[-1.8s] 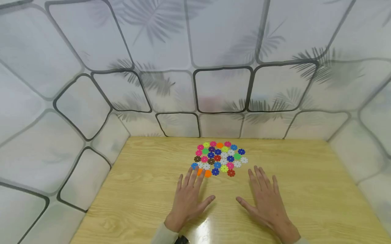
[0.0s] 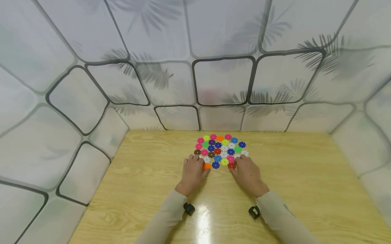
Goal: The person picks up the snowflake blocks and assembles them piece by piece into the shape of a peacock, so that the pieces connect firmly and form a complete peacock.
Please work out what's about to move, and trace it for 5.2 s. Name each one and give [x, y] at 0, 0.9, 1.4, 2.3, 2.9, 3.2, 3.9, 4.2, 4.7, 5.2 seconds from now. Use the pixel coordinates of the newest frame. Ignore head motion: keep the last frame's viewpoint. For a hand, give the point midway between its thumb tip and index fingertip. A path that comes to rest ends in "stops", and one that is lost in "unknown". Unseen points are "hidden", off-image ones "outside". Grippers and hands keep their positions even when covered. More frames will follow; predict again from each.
orange snowflake block: [207, 167] [214, 174] [214, 175] [209, 169] [210, 172] [210, 171] [209, 176] [209, 175] [209, 170] [208, 170]
red snowflake block: [232, 166] [222, 171] [220, 174] [207, 165] [210, 165] [210, 164] [210, 168] [210, 168] [205, 165] [204, 164]
yellow snowflake block: [224, 162] [224, 162] [224, 162] [224, 162] [224, 162] [224, 162] [224, 162] [224, 162] [224, 162] [217, 166]
right hand: [232, 169] [224, 172] [224, 173] [214, 165] [216, 171] [218, 171] [214, 173] [213, 170] [224, 162] [216, 167]

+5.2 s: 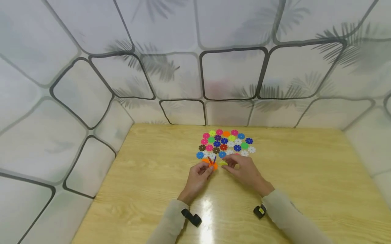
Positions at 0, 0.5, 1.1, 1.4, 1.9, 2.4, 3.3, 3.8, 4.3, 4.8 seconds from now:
pink snowflake block: [237, 155] [237, 155] [237, 158] [231, 168] [223, 170] [224, 170] [224, 168] [223, 165] stops
white snowflake block: [244, 153] [244, 153] [244, 153] [244, 153] [244, 153] [244, 153] [244, 154] [240, 164] [221, 169] [222, 170]
right hand: [222, 164] [220, 168] [237, 159] [232, 168] [224, 170] [224, 172] [240, 156] [239, 164] [222, 172] [222, 173]

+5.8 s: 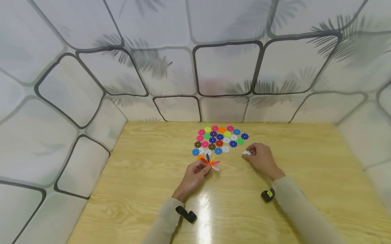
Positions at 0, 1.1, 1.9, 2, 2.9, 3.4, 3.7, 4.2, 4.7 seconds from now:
white snowflake block: [246, 153] [224, 166] [224, 167] [223, 167] [217, 166] [218, 168] [219, 170] [222, 170] [220, 174]
light blue snowflake block: [218, 150] [218, 150] [218, 150] [218, 150] [223, 157] [220, 159] [221, 160] [223, 161] [225, 165]
right hand: [243, 154] [227, 166] [224, 168] [223, 168] [221, 156] [223, 157] [222, 158] [227, 147] [225, 152]

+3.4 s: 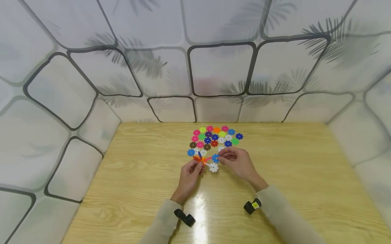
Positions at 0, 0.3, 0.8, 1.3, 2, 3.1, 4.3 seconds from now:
red snowflake block: [197, 159] [198, 160] [202, 162] [202, 159] [202, 159] [201, 158] [205, 160]
dark blue snowflake block: [200, 155] [202, 157] [205, 158] [207, 157] [206, 157] [205, 156] [210, 160]
yellow snowflake block: [205, 155] [207, 158] [210, 159] [212, 160] [211, 160] [209, 160] [212, 166]
pink snowflake block: [209, 159] [210, 162] [213, 163] [213, 165] [211, 166] [210, 166] [211, 171]
white snowflake block: [208, 165] [209, 167] [213, 167] [211, 169] [208, 170] [207, 170] [206, 173]
white snowflake block: [214, 167] [215, 170] [217, 170] [215, 174] [211, 176] [209, 175] [207, 178]
light blue snowflake block: [216, 159] [216, 160] [219, 161] [220, 165] [217, 167] [216, 167] [215, 175]
white snowflake block: [221, 148] [221, 148] [221, 148] [221, 153] [217, 156] [214, 157] [218, 164]
dark blue snowflake block: [228, 144] [228, 144] [228, 144] [228, 144] [228, 144] [225, 150] [215, 154]
right hand: [218, 157] [217, 158] [222, 147] [220, 152] [218, 155] [226, 151] [215, 154]

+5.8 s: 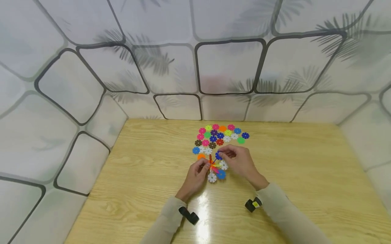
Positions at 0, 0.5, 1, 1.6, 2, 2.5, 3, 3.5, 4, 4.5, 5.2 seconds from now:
orange snowflake block: [212, 165] [213, 165] [214, 168] [213, 168] [214, 170] [212, 169] [210, 170] [210, 167] [220, 167] [221, 164] [217, 163]
red snowflake block: [210, 159] [211, 158] [214, 161] [214, 161] [215, 162] [213, 162] [211, 164] [210, 161] [216, 164] [215, 163] [211, 163]
yellow snowflake block: [218, 165] [218, 165] [219, 169] [219, 170] [219, 171] [217, 171] [215, 172] [215, 169] [224, 165] [224, 160] [217, 157]
pink snowflake block: [216, 170] [217, 169] [217, 173] [216, 173] [216, 174] [214, 174] [211, 175] [211, 173] [226, 169] [227, 164] [222, 160]
white snowflake block: [211, 171] [212, 171] [211, 173] [211, 173] [211, 174] [209, 174] [214, 174] [219, 174] [224, 174] [227, 168] [224, 165]
white snowflake block: [212, 178] [213, 177] [211, 178] [210, 178] [210, 179] [208, 180] [207, 179] [206, 177] [229, 179] [233, 170] [230, 163]
light blue snowflake block: [221, 174] [222, 173] [220, 178] [220, 178] [219, 180] [217, 181] [212, 182] [214, 178] [233, 170] [234, 162] [227, 155]
white snowflake block: [224, 165] [225, 164] [225, 170] [225, 171] [225, 172] [223, 173] [220, 176] [221, 171] [224, 163] [227, 155] [218, 151]
dark blue snowflake block: [219, 156] [220, 155] [223, 160] [223, 161] [223, 163] [221, 163] [221, 167] [219, 161] [218, 158] [216, 154] [208, 155]
green snowflake block: [241, 141] [241, 141] [242, 146] [225, 149] [216, 155] [215, 156] [212, 158] [211, 154] [211, 159] [209, 159] [204, 163]
dark blue snowflake block: [246, 136] [246, 136] [246, 136] [246, 136] [246, 136] [246, 136] [246, 136] [246, 136] [246, 136] [244, 143] [242, 152]
left hand: [211, 165] [211, 165] [212, 165] [211, 165] [212, 165] [211, 165] [209, 165] [209, 163] [219, 169] [221, 166] [218, 164]
right hand: [219, 153] [222, 148] [238, 148] [225, 148] [216, 152] [214, 154] [213, 155] [212, 151] [209, 152] [226, 129] [243, 151]

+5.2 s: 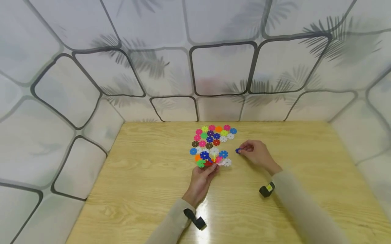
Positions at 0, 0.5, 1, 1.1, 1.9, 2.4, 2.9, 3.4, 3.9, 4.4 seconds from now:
dark blue snowflake block: [238, 151] [234, 164] [234, 164] [235, 165] [234, 164] [230, 167] [229, 167] [230, 169] [230, 168] [230, 164]
light blue snowflake block: [233, 131] [233, 131] [233, 131] [233, 131] [233, 131] [235, 135] [234, 156] [230, 164] [229, 163] [228, 159]
right hand: [239, 150] [237, 165] [236, 166] [235, 166] [235, 158] [233, 135] [236, 155] [232, 164] [231, 163] [230, 139]

